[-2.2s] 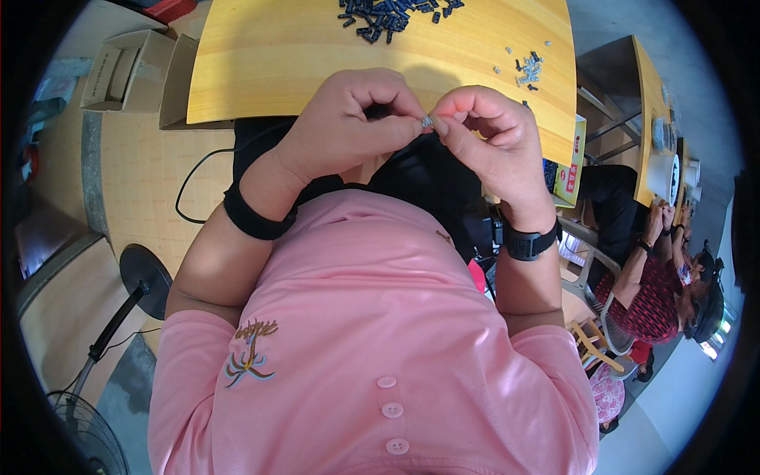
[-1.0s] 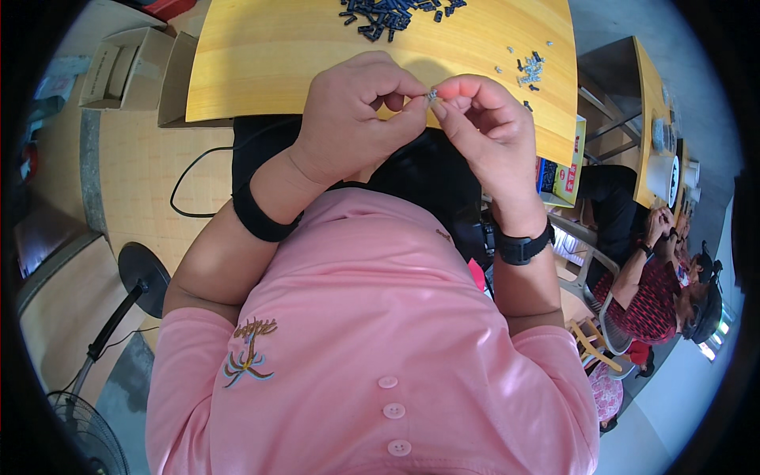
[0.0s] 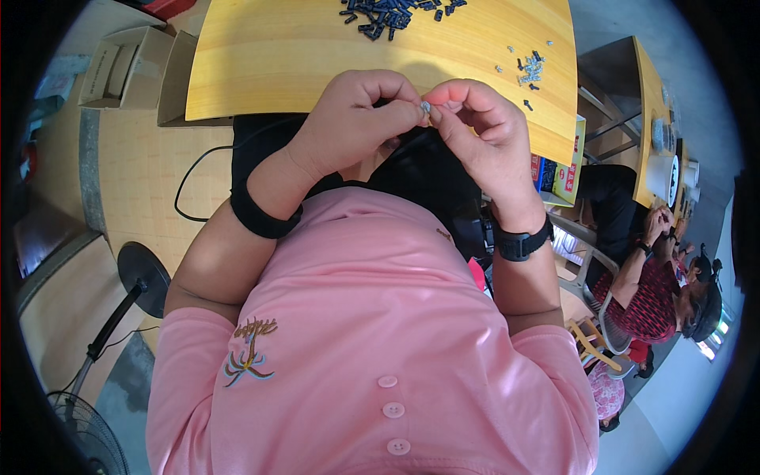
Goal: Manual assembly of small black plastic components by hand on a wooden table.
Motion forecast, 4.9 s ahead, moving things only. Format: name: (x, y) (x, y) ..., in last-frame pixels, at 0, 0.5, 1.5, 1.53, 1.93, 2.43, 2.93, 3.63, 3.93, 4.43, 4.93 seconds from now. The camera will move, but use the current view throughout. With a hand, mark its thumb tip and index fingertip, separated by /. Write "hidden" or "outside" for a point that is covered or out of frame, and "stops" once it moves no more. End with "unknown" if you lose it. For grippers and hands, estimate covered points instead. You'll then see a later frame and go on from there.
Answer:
left hand: (415, 111)/(416, 121) (416, 108)/(420, 123) (410, 114)/(407, 115) (408, 114)/(406, 113) (414, 109)/(412, 108) (415, 103)/(423, 113) (416, 109)/(421, 125) (409, 106)/(409, 124) (414, 105)/(427, 106) (417, 102)/(411, 120) (425, 97)/(430, 108)
right hand: (434, 112)/(429, 99) (434, 110)/(430, 103) (440, 118)/(438, 110) (440, 117)/(439, 108) (443, 105)/(442, 102) (438, 115)/(439, 106) (438, 117)/(437, 111) (432, 125)/(434, 116) (437, 104)/(442, 102) (438, 103)/(444, 101) (440, 105)/(448, 105)

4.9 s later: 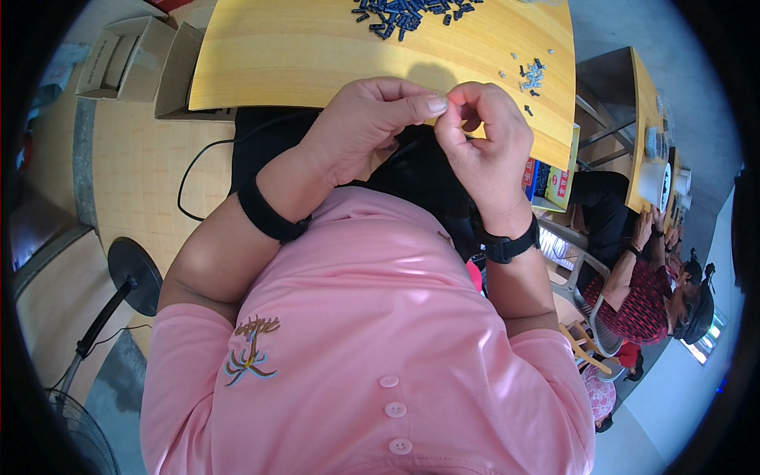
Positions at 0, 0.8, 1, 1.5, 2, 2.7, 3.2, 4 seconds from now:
small silver metal spring cluster: (445, 103) (442, 101) (440, 99) (440, 96) (433, 96) (434, 92) (447, 92) (450, 102)
left hand: (434, 97)/(438, 108) (434, 97)/(433, 105) (433, 100)/(429, 112) (431, 96)/(432, 109) (428, 98)/(431, 105) (423, 103)/(420, 100) (440, 104)/(432, 101) (440, 108)/(441, 123)
right hand: (448, 105)/(456, 106) (449, 108)/(445, 94) (449, 105)/(447, 97) (447, 102)/(449, 99) (444, 105)/(452, 106) (445, 95)/(444, 91) (455, 101)/(465, 104) (459, 107)/(457, 103)

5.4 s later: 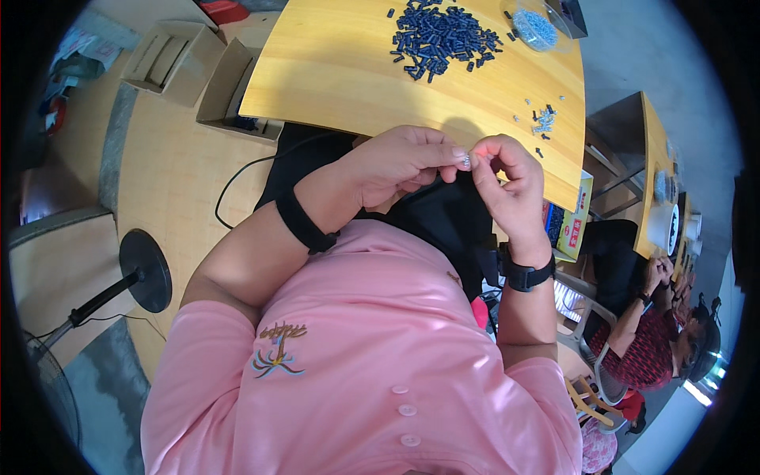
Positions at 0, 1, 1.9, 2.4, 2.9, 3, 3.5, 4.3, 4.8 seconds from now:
small silver metal spring cluster: (467, 160) (464, 146) (470, 140) (467, 140) (463, 138) (465, 138) (460, 132) (461, 134) (457, 140)
left hand: (462, 151)/(463, 166) (458, 139)/(454, 152) (460, 139)/(459, 143) (459, 145)/(457, 141) (456, 150)/(456, 138) (456, 150)/(456, 138) (448, 142)/(453, 130) (451, 136)/(456, 133) (447, 142)/(449, 138)
right hand: (472, 160)/(474, 155) (470, 156)/(469, 142) (477, 147)/(478, 140) (472, 147)/(475, 144) (472, 144)/(468, 142) (473, 142)/(466, 143) (466, 140)/(460, 141) (467, 144)/(461, 141) (464, 147)/(462, 150)

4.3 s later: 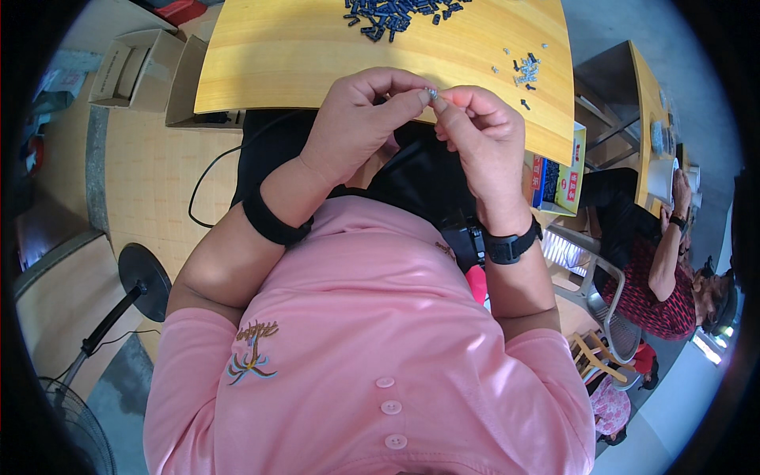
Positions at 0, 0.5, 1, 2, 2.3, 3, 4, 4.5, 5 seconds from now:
small silver metal spring cluster: (432, 93) (428, 99) (431, 97) (426, 89) (425, 98) (429, 118) (432, 124) (422, 111) (416, 100)
left hand: (421, 96)/(427, 92) (416, 103)/(419, 99) (418, 103)/(419, 101) (415, 98)/(408, 91) (411, 104)/(410, 94) (419, 113)/(420, 118) (415, 124)/(416, 124) (413, 109)/(417, 117) (405, 98)/(413, 109)
right hand: (439, 102)/(433, 100) (436, 106)/(434, 110) (444, 108)/(449, 106) (435, 95)/(439, 96) (431, 105)/(435, 109) (440, 117)/(435, 112) (442, 124)/(436, 119) (431, 113)/(427, 106) (426, 101)/(423, 96)

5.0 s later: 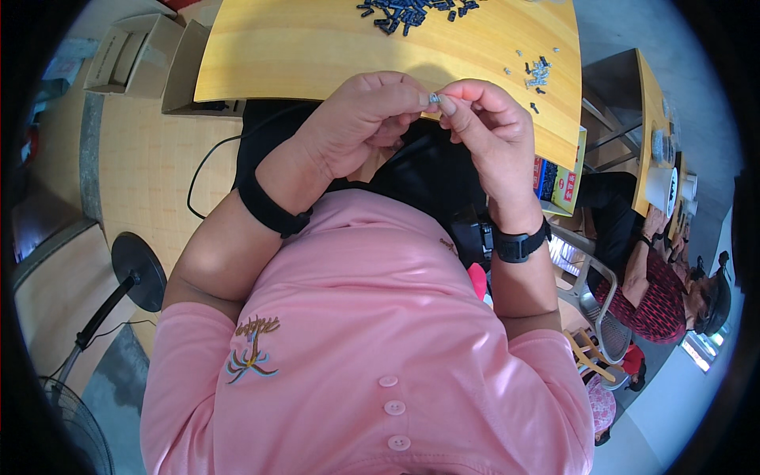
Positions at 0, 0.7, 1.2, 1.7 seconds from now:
right hand: (444, 101)/(441, 95) (446, 112)/(452, 111) (442, 112)/(451, 111) (443, 104)/(445, 101)

